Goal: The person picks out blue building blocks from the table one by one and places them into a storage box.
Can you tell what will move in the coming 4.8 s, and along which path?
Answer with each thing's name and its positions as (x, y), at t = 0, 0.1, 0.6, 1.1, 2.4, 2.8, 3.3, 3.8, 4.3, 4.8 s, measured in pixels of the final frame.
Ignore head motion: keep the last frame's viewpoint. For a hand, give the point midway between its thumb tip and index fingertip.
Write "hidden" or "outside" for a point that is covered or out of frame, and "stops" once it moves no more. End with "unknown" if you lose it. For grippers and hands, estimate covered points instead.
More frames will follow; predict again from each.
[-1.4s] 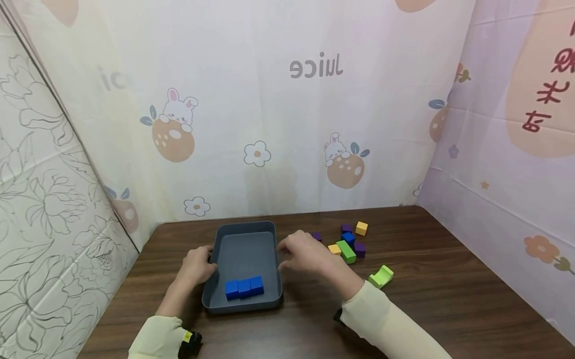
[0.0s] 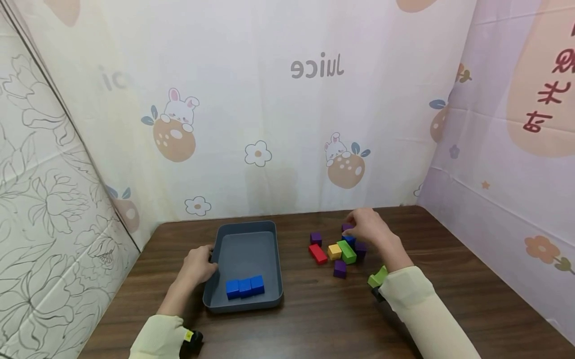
blue cube block: (349, 240) (349, 240) (349, 240) (347, 236) (348, 238) (349, 237) (348, 238) (349, 233) (342, 230) (330, 232)
right hand: (354, 230) (355, 230) (360, 233) (360, 239) (360, 241) (360, 240) (359, 241) (359, 236) (349, 234) (336, 237)

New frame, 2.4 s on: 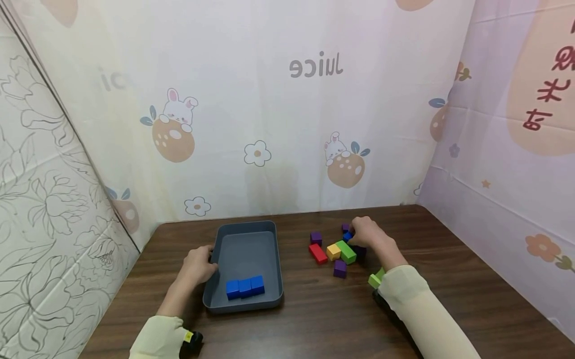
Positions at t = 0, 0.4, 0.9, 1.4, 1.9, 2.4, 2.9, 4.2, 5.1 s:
blue cube block: (348, 237) (348, 237) (348, 238) (349, 233) (342, 230) (329, 232) (315, 240) (281, 254) (267, 273)
right hand: (360, 240) (360, 240) (359, 240) (359, 236) (349, 234) (336, 236) (323, 242) (287, 259) (273, 280)

